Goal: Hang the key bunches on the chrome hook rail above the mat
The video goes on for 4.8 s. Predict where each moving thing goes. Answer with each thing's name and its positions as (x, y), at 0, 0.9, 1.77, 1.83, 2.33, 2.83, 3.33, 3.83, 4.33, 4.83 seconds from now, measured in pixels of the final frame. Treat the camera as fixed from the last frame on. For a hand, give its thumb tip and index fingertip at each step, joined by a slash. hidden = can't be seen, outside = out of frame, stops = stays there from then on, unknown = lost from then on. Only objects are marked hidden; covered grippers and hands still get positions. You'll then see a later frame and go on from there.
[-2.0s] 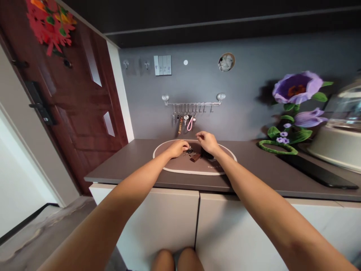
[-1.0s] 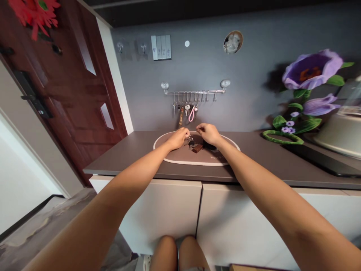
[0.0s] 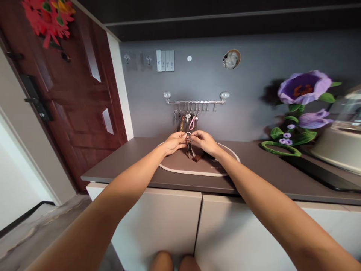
silver key bunch with small dark fob: (190, 145) (192, 142) (199, 120) stops
key bunch with brown leather strap: (197, 157) (197, 157) (197, 157) (197, 157) (197, 157) (197, 157) (197, 157) (197, 157) (200, 153) (198, 148)
left hand: (188, 135)/(188, 136) (190, 135)/(190, 136) (191, 143)/(191, 146) (191, 143)/(191, 146) (191, 143)/(191, 146) (192, 143)/(192, 147) (196, 147)/(195, 148) (205, 158)/(199, 158) (198, 154)/(197, 154) (195, 145)/(195, 147)
right hand: (192, 137)/(191, 137) (195, 134)/(197, 135) (202, 112)/(202, 112) (202, 112)/(202, 112) (202, 114)/(201, 114) (200, 117)/(201, 118) (204, 123)/(203, 120) (210, 139)/(209, 136) (209, 139)/(208, 136) (208, 140)/(206, 138)

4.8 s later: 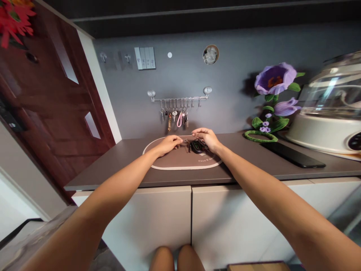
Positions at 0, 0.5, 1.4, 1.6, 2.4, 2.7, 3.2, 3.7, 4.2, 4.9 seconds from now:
key bunch with brown leather strap: (185, 143) (182, 140) (175, 130) (174, 128) (174, 126) (172, 126) (176, 131) (188, 135) (190, 133) (187, 120)
left hand: (183, 141)/(183, 143) (180, 136)/(181, 138) (173, 128)/(181, 128) (172, 126)/(180, 126) (171, 123)/(180, 123) (170, 122)/(179, 123) (176, 129)/(177, 130) (185, 141)/(187, 140) (186, 140)/(187, 138) (181, 135)/(183, 138)
right hand: (195, 135)/(193, 133) (194, 136)/(193, 134) (190, 136)/(189, 135) (190, 136)/(188, 135) (185, 133)/(185, 133) (188, 131)/(187, 132) (196, 125)/(194, 128) (200, 123)/(198, 126) (200, 119)/(197, 123) (193, 101)/(193, 108)

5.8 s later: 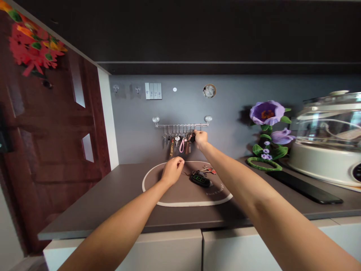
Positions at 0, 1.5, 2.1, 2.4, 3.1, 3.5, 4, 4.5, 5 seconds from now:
key bunch with large black car fob: (200, 179) (200, 179) (200, 179) (198, 181) (188, 173) (187, 169) (187, 168) (187, 168) (191, 173)
left hand: (183, 161)/(185, 163) (193, 167)/(193, 165) (195, 173)/(192, 176) (193, 170)/(192, 175) (190, 161)/(190, 165) (188, 158)/(188, 161) (187, 157)/(189, 159) (187, 157)/(188, 158) (192, 160)/(191, 162)
right hand: (194, 129)/(194, 133) (202, 156)/(201, 152) (202, 165)/(199, 163) (201, 166)/(198, 163) (199, 165)/(197, 162) (197, 166)/(196, 164) (194, 168)/(193, 166) (197, 163)/(194, 165) (201, 160)/(200, 162)

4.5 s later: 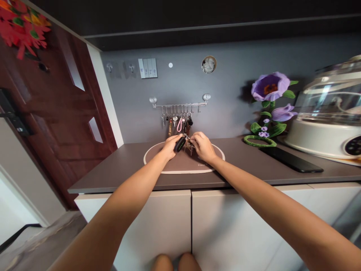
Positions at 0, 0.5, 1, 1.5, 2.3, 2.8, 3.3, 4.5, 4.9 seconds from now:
key bunch with large black car fob: (181, 144) (184, 147) (189, 145) (191, 138) (191, 127) (190, 122) (191, 123) stops
left hand: (183, 135)/(184, 136) (187, 137)/(187, 139) (188, 137)/(189, 136) (183, 135)/(185, 142) (181, 136)/(182, 143) (181, 136)/(182, 143) (181, 136)/(182, 143) (188, 143)/(189, 146) (189, 146)/(190, 147)
right hand: (192, 139)/(189, 141) (195, 136)/(194, 139) (197, 133)/(196, 134) (198, 125)/(198, 128) unknown

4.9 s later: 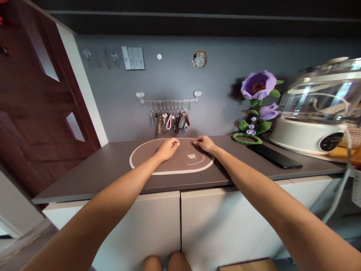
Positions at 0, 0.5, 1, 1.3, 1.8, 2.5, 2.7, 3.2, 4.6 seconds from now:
red key tag: (196, 144) (193, 144) (193, 142) (190, 141) (189, 130) (192, 111) (191, 112) (193, 115) (189, 115)
left hand: (178, 144)/(180, 145) (178, 144)/(180, 146) (177, 144)/(180, 145) (177, 142)/(179, 144) (177, 141)/(178, 143) (177, 140)/(177, 143) (177, 140)/(177, 143) (177, 140)/(177, 143) (160, 147)/(147, 124)
right hand: (192, 143)/(193, 144) (190, 142)/(191, 144) (191, 137)/(190, 140) (190, 135)/(190, 137) (191, 122)/(190, 126) (194, 105)/(193, 107) (194, 107)/(193, 108) (194, 110)/(193, 111) (186, 141)/(194, 121)

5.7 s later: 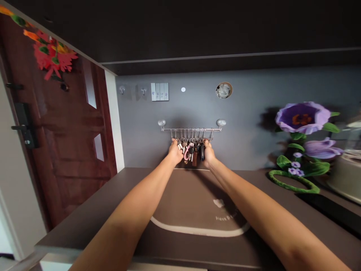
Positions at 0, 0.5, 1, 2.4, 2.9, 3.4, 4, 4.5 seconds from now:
key bunch with brown leather strap: (195, 157) (197, 145) (194, 170) hidden hidden hidden hidden hidden
key bunch with large black car fob: (202, 152) (202, 141) (202, 163) hidden hidden hidden (209, 186) (209, 186)
keychain with pink loop: (187, 152) (190, 141) (184, 166) (181, 188) stops
keychain with long golden-brown charm: hidden (184, 137) (179, 160) hidden hidden (162, 191) stops
left hand: (174, 138)/(182, 139) (184, 131)/(191, 126) (178, 154)/(182, 152) (158, 169)/(157, 199) (160, 172)/(158, 201) (171, 167)/(169, 168) (172, 179)/(171, 180) (170, 180)/(170, 181)
right hand: (207, 140)/(203, 140) (212, 134)/(205, 133) unknown

